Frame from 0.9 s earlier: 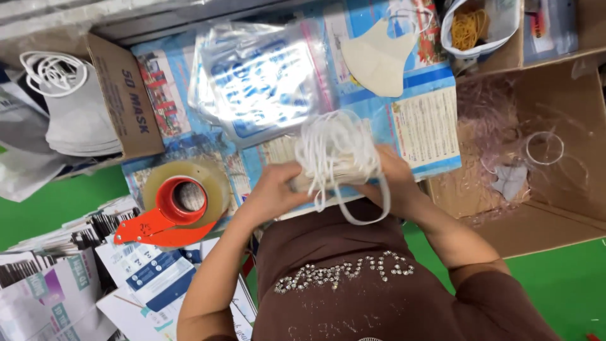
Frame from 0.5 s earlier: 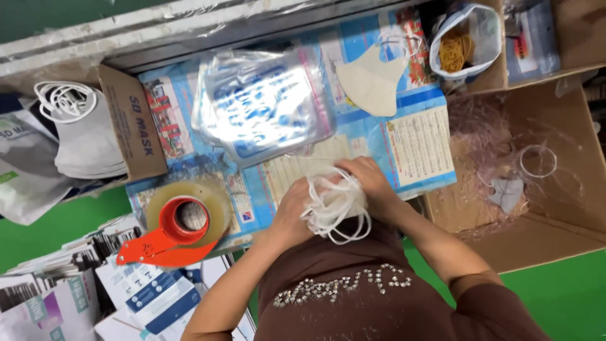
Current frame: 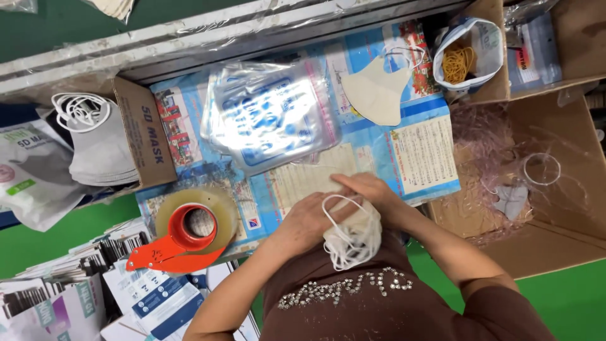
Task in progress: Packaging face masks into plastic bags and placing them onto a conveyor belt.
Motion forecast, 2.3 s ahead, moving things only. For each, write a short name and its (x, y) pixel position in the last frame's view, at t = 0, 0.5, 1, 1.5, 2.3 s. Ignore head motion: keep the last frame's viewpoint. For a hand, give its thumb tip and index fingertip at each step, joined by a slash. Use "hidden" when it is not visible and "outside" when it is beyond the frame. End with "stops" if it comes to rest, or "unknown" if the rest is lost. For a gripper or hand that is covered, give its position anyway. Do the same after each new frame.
stack of cream face masks: (351, 227) (352, 103) (349, 147) (360, 196) (346, 210)
clear plastic bag: (312, 175) (319, 170) (321, 178) (332, 199) (345, 204)
left hand: (337, 225)/(355, 200) (308, 110)/(299, 100) (312, 160)/(313, 152) (339, 216)/(333, 194) (348, 214)/(336, 195)
right hand: (346, 208)/(335, 177) (338, 124)/(344, 101) (347, 158)/(337, 142) (359, 204)/(343, 190) (354, 207)/(351, 196)

